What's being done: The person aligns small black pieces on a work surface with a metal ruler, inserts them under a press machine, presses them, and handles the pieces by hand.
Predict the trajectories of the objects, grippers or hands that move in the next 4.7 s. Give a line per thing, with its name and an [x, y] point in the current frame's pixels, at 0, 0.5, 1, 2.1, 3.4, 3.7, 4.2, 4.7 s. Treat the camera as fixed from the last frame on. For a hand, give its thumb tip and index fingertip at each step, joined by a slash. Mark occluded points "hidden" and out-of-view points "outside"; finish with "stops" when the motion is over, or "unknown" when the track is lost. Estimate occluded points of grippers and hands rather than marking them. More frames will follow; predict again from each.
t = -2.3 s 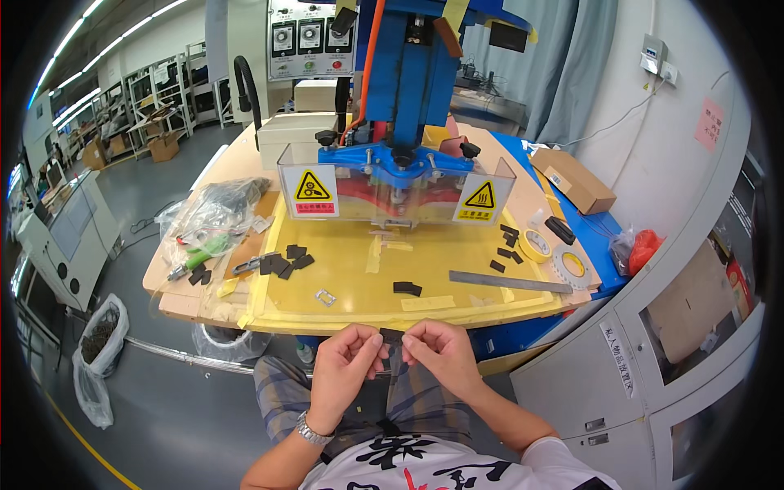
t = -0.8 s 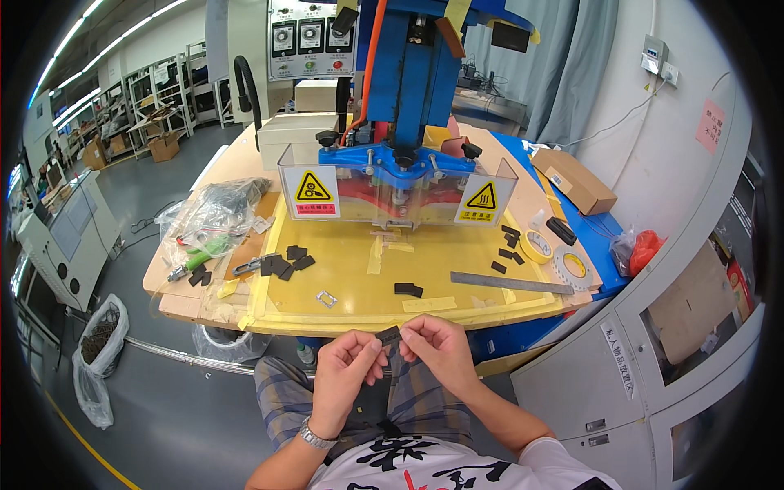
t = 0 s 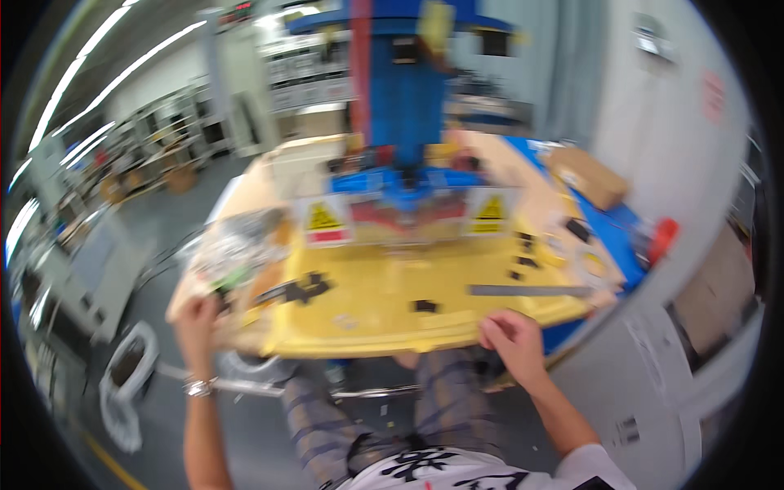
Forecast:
small black rectangular piece: hidden [522, 242] [518, 237] [503, 292] [418, 355] stops
left hand: [209, 298]/[212, 310] [344, 364]/[342, 368] [403, 397]/[400, 394] [434, 372]/[436, 372] [402, 356]/[407, 361] [403, 356]/[408, 361] [407, 359]/[413, 365] [406, 361]/[411, 369]
right hand: [483, 324]/[480, 328] [524, 251]/[530, 245] [519, 244]/[525, 242] [511, 288]/[507, 289] [431, 352]/[428, 355] [431, 356]/[428, 360] [429, 364]/[426, 371] [427, 361]/[424, 367]

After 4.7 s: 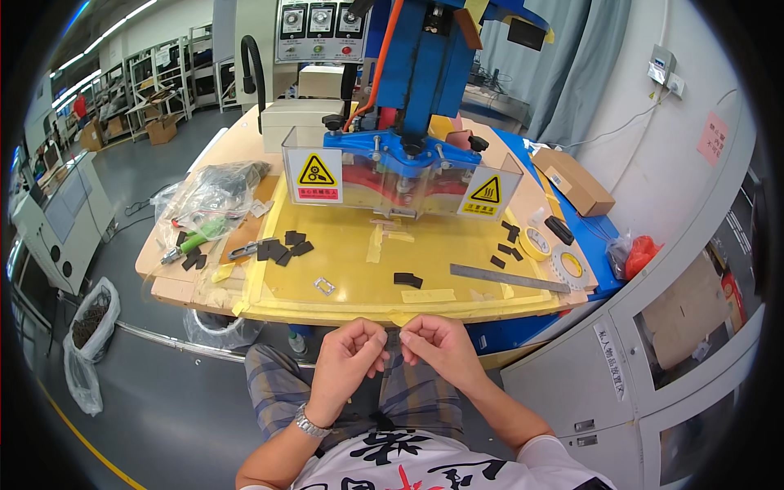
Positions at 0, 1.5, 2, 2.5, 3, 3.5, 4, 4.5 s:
small black rectangular piece: [393, 334] [387, 338] [384, 340] [382, 340] [378, 345] [169, 255] hidden hidden
left hand: [381, 335]/[385, 343] [371, 330]/[376, 336] [372, 325]/[376, 338] [370, 325]/[375, 338] [368, 341]/[367, 341] [166, 256]/[159, 238] unknown
right hand: [402, 337]/[398, 343] [389, 353]/[385, 361] [384, 355]/[376, 361] [381, 355]/[381, 367] [375, 357]/[375, 367] [353, 380]/[343, 376] unknown

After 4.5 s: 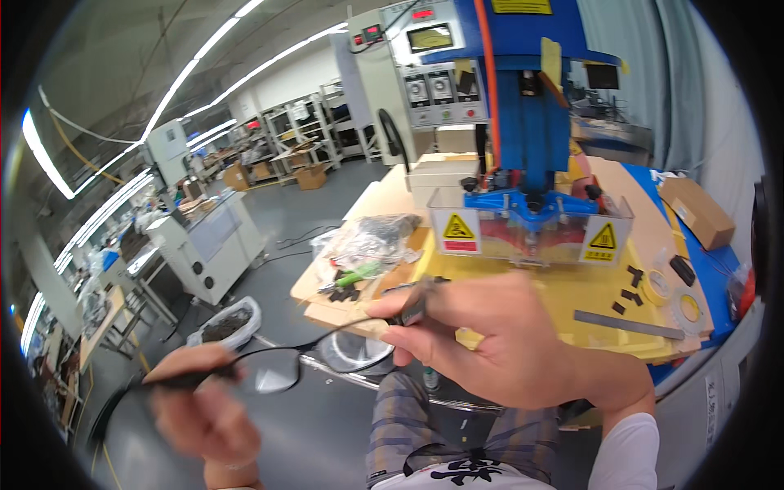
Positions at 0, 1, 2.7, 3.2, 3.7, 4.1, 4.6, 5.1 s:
black-framed eyeglasses: [306, 352] [443, 457] [447, 450] [464, 445] [455, 449] [457, 438] [491, 400] [454, 432]
left hand: [207, 374]/[203, 360] [417, 439]/[413, 432] [433, 437]/[436, 436] [444, 440]/[445, 429] [436, 440]/[438, 435] [426, 422]/[428, 418] [459, 385]/[460, 377] [430, 414]/[425, 411]

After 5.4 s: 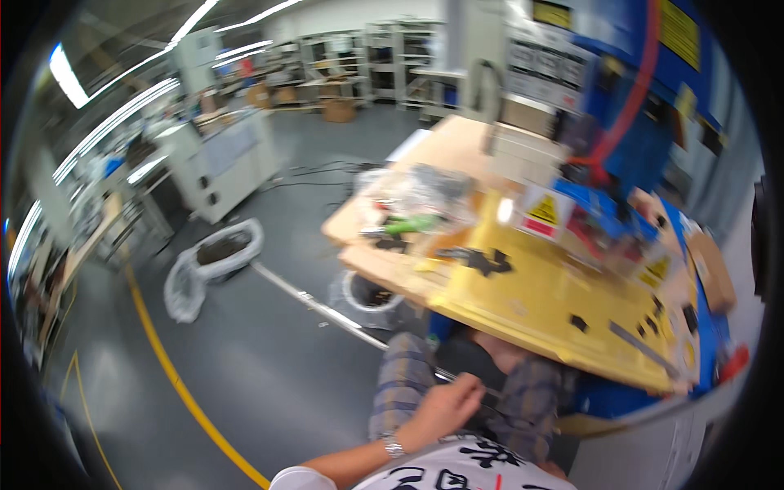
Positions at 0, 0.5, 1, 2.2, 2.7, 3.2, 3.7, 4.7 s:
black-framed eyeglasses: [490, 398] [530, 397] [529, 453] [522, 450] [528, 437] [515, 403] [641, 466] hidden
left hand: [479, 395]/[476, 388] [517, 403]/[512, 396] [514, 442]/[512, 434] [520, 429]/[520, 420] [519, 421]/[516, 413] [501, 388]/[500, 380] [569, 476]/[564, 413] [501, 356]/[509, 350]
right hand: [526, 469]/[525, 456] [520, 421]/[514, 414] [506, 448]/[493, 440] [499, 465]/[492, 458] [508, 456]/[505, 441] [537, 427]/[528, 421] unknown

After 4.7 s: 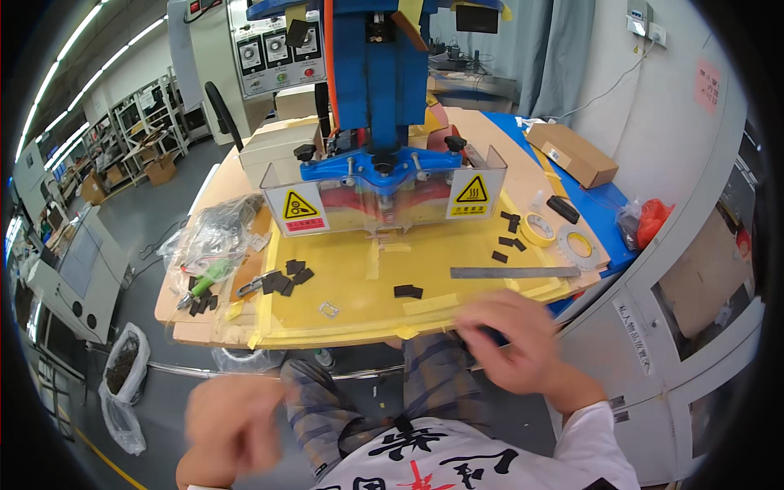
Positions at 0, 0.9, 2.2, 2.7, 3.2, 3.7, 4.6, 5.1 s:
small black rectangular piece: [407, 292] [382, 314] [368, 332] [366, 339] [366, 340] [366, 340] [403, 289] [396, 290]
left hand: [278, 398]/[276, 392] [363, 324]/[364, 308] [352, 341]/[354, 320] [350, 342]/[359, 322] [350, 342]/[352, 320] [352, 343]/[353, 323] [281, 287]/[274, 276] [277, 286]/[276, 281]
right hand: [461, 337]/[458, 318] [393, 326]/[388, 301] [380, 342]/[373, 339] [379, 351]/[372, 359] [377, 355]/[369, 357] [377, 353]/[368, 360] [408, 290]/[423, 290] [402, 287]/[412, 275]

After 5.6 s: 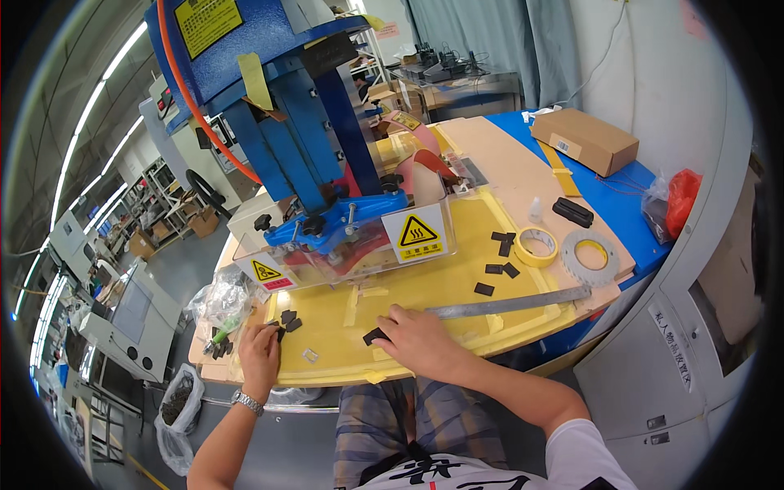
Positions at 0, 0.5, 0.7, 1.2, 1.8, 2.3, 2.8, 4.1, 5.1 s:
small black rectangular piece: [375, 336] [382, 332] [387, 330] [393, 323] [391, 330] [387, 341] [386, 336] stops
right hand: [378, 344]/[382, 324] [379, 343]/[384, 318] [382, 341]/[389, 320] [387, 337]/[397, 316] [388, 338]/[396, 316] [381, 344]/[392, 316] [383, 338]/[393, 314] [379, 316]/[385, 280] [381, 309]/[386, 281]

